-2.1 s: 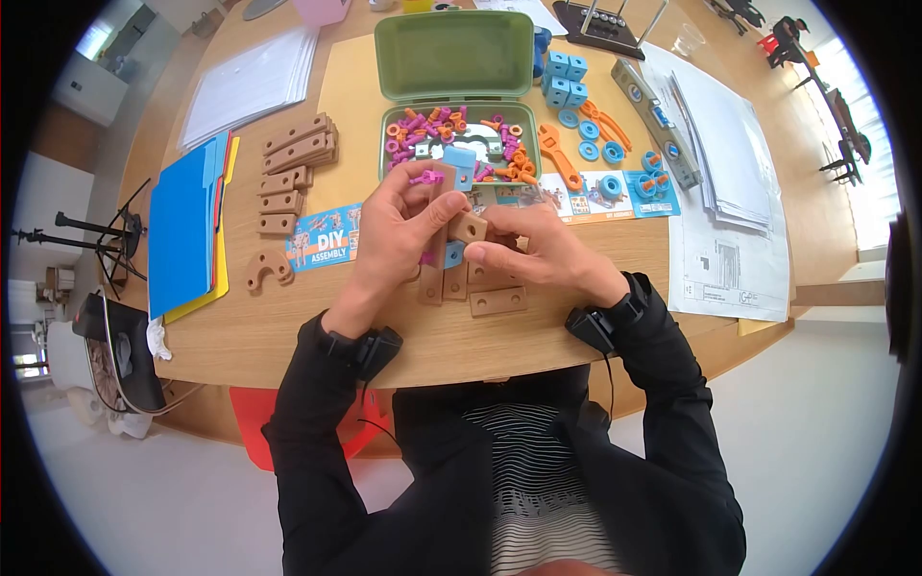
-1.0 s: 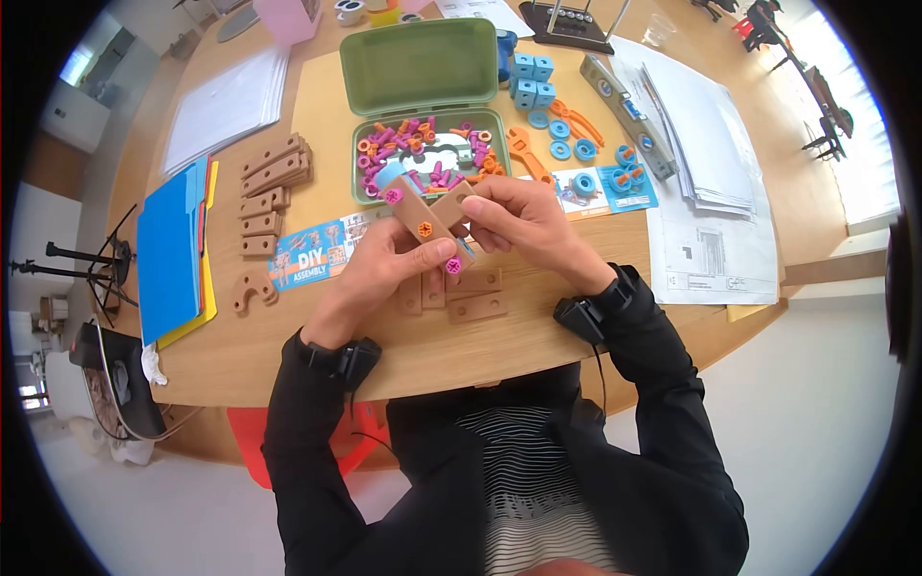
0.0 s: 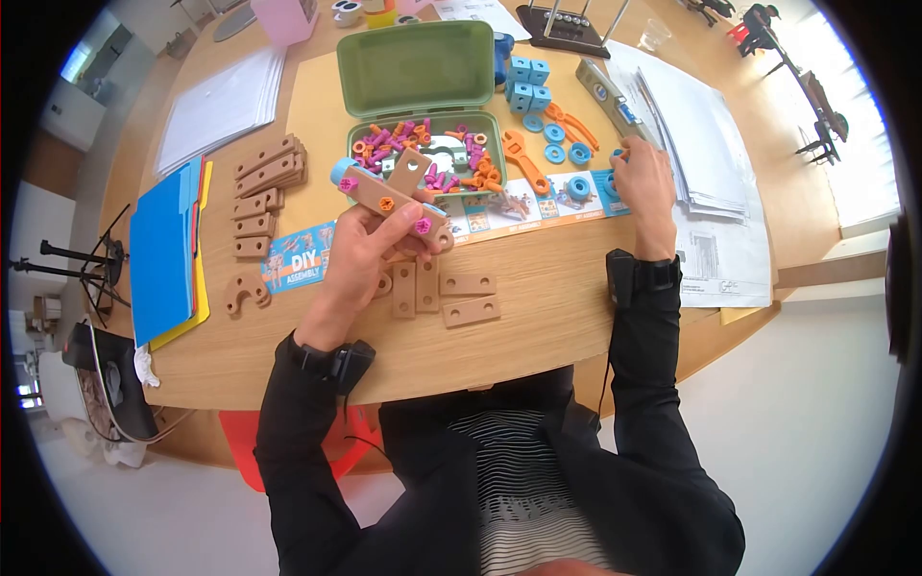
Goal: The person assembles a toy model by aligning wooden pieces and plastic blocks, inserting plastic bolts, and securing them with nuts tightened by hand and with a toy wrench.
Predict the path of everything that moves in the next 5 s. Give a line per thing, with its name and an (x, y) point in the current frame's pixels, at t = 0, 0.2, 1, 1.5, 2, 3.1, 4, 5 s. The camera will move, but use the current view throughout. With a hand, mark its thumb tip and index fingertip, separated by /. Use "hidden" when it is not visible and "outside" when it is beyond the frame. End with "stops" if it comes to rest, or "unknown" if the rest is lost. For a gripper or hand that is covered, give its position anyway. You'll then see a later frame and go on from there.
blue wheel with orange bolt: (618, 157) (619, 150) (452, 211) (455, 205) stops
left hand: (410, 206)/(426, 197) (408, 204)/(426, 197) (394, 194)/(414, 185) (406, 202)/(416, 179) (404, 203)/(407, 175) (416, 212)/(411, 178) stops
right hand: (619, 160)/(626, 148) (619, 153)/(625, 143) (452, 232)/(449, 191) (448, 232)/(455, 187) (450, 227)/(457, 185) (461, 189)/(463, 223) (459, 202)/(443, 195) (467, 189)/(450, 199)

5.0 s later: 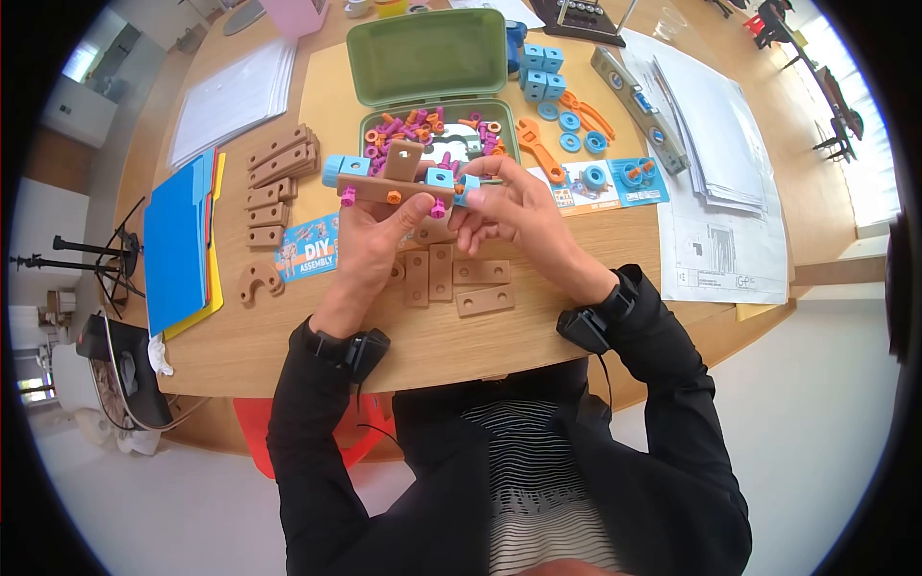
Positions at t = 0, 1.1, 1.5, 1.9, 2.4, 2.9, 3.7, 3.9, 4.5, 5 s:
right hand: (479, 177)/(463, 187) (467, 197)/(460, 188) (471, 182)/(458, 190) (470, 184)/(460, 190) (470, 190)/(464, 198) (467, 192)/(460, 190) (474, 187)/(464, 202) (465, 197)/(460, 195) (467, 194)/(460, 203) (462, 206)/(462, 191)

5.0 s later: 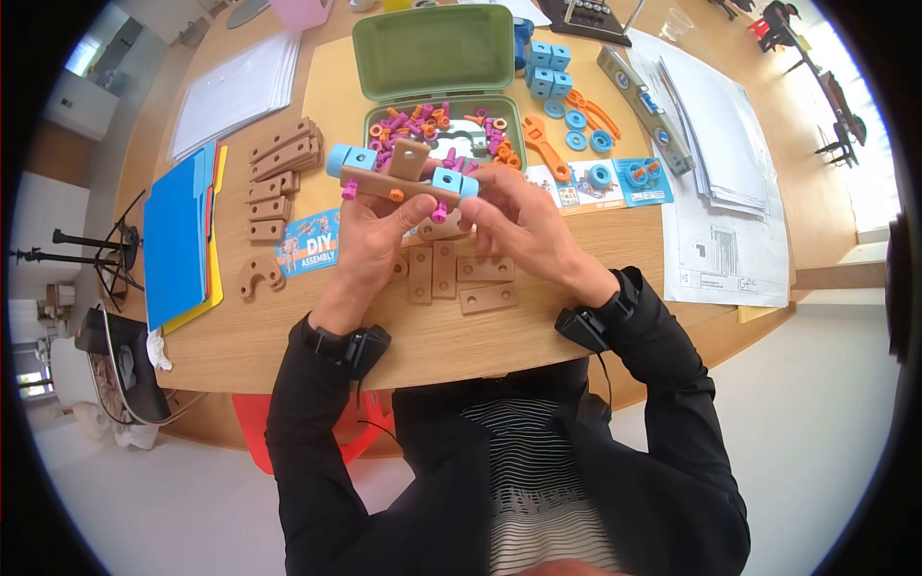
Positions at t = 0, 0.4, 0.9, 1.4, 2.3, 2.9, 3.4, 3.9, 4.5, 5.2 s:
wooden toy assembly with blue blocks and bolts: (399, 184) (401, 191) (401, 200) (400, 194) (392, 184) (393, 183) (416, 194) (434, 215) (438, 223) (458, 206)
blue wheel with orange bolt: (468, 190) (474, 194) (474, 199) (472, 197) (462, 191) (463, 188) (467, 231) (448, 279) (445, 289) (462, 275)
triangular wooden plate: (401, 268) (401, 268) (401, 268) (401, 268) (401, 268) (401, 268) (401, 268) hidden hidden (382, 269)
left hand: (429, 201)/(427, 163) (435, 214)/(432, 166) (436, 224)/(438, 176) (430, 217)/(434, 170) (418, 209)/(415, 161) (419, 206)/(417, 162) (430, 219)/(441, 186) (436, 230)/(452, 217) (442, 232)/(453, 232) (402, 261)/(383, 230)
right hand: (468, 202)/(467, 188) (467, 218)/(470, 179) (471, 212)/(462, 190) (466, 217)/(464, 186) (476, 203)/(473, 187) (475, 198)/(471, 188) (491, 179)/(483, 175) (477, 199)/(478, 215) (471, 212)/(473, 228) (492, 196)/(475, 199)

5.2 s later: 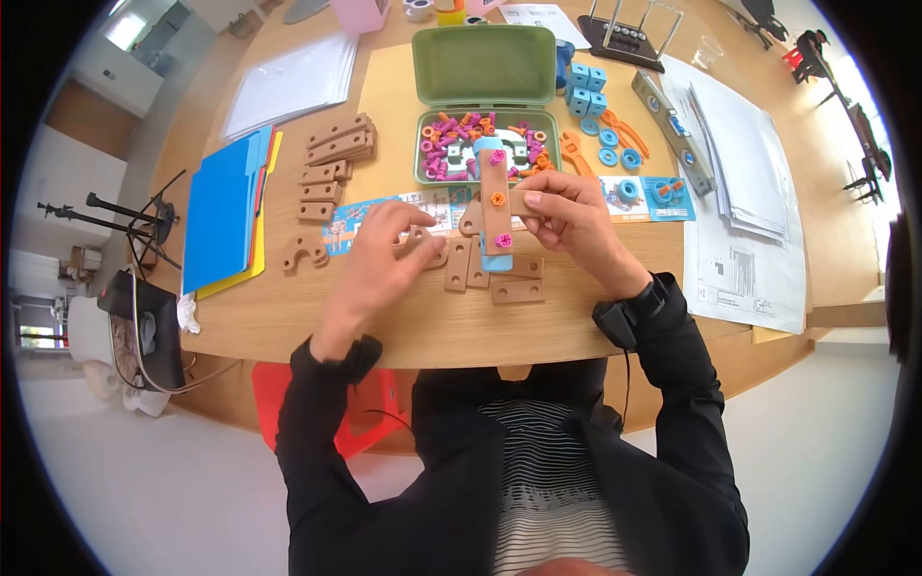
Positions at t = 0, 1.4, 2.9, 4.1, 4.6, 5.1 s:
wooden toy assembly with blue blocks and bolts: (498, 202) (465, 264) (411, 293) (410, 299) stops
blue wheel with orange bolt: (497, 264) (473, 324) (419, 343) (413, 350) stops
triangular wooden plate: (425, 251) hidden (481, 244) stops
left hand: (444, 246)/(429, 219) (393, 291)/(400, 274) (372, 281)/(372, 265) (382, 278)/(409, 250) (378, 273)/(393, 233) (383, 279)/(407, 245)
right hand: (529, 195)/(514, 197) (499, 261)/(483, 251) (435, 287)/(439, 292) (441, 317)/(436, 294) stops

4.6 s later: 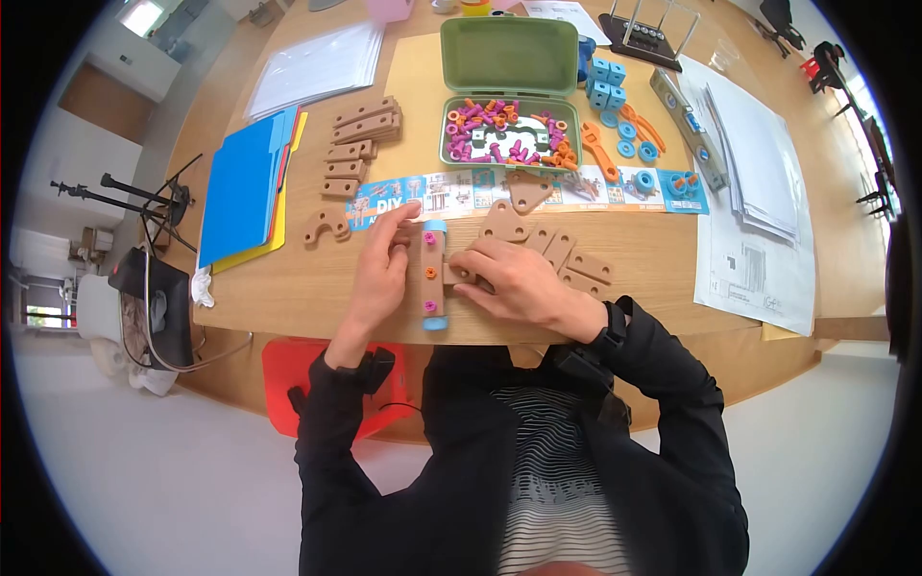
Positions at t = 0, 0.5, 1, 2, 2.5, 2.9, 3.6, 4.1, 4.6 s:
wooden toy assembly with blue blocks and bolts: (434, 272) (434, 275) (428, 274) (428, 283) (425, 283) (426, 284) (427, 288) (431, 294) (433, 295)
blue wheel with orange bolt: (435, 324) (437, 327) (442, 323) (443, 330) (441, 332) (442, 333) (445, 334) (465, 333) (471, 332)
left hand: (400, 248)/(418, 209) (405, 254)/(430, 221) (405, 227)/(418, 212) (404, 222)/(417, 217) (409, 225)/(416, 220) (411, 226)/(419, 223) (398, 220)/(409, 222) (399, 235)/(399, 238) (403, 243)/(405, 244)

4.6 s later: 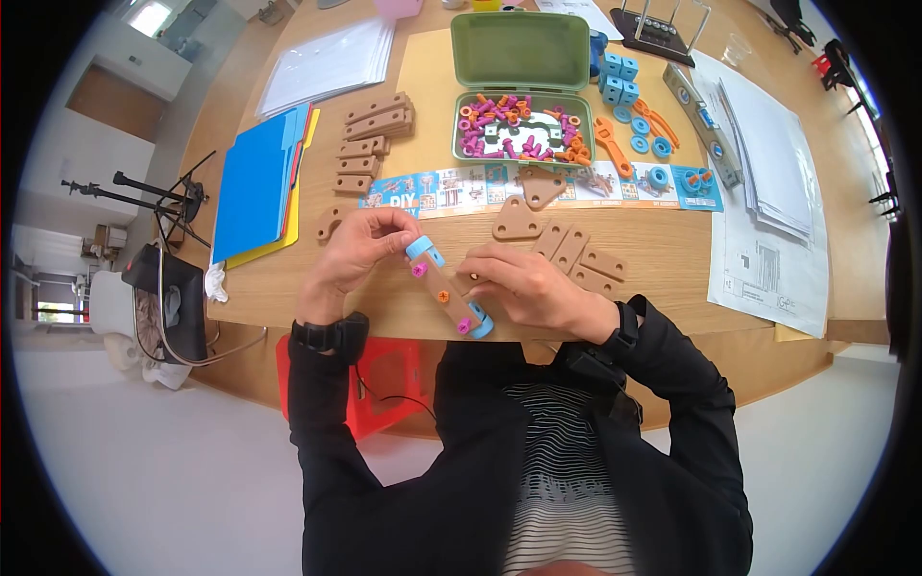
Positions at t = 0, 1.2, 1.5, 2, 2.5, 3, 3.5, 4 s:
wooden toy assembly with blue blocks and bolts: (445, 291) (446, 269) (449, 270) (435, 269) (439, 266) (417, 265) (423, 263) (443, 259)
blue wheel with orange bolt: (483, 328) (465, 318) (454, 319) (436, 318) (437, 316) (418, 315) (421, 312) (442, 308)
left hand: (415, 239)/(417, 240) (428, 249)/(425, 218) (425, 254)/(421, 228) (410, 240)/(413, 245) (408, 241)/(413, 248) (381, 240)/(389, 246) (406, 255)/(400, 257) (417, 252)/(412, 244)
right hand: (479, 298)/(463, 274) (476, 281)/(471, 254) (477, 283)/(474, 257) (463, 285)/(460, 262) (467, 283)/(469, 260) (444, 282)/(442, 257) (449, 280)/(452, 257) (469, 276)/(474, 254)

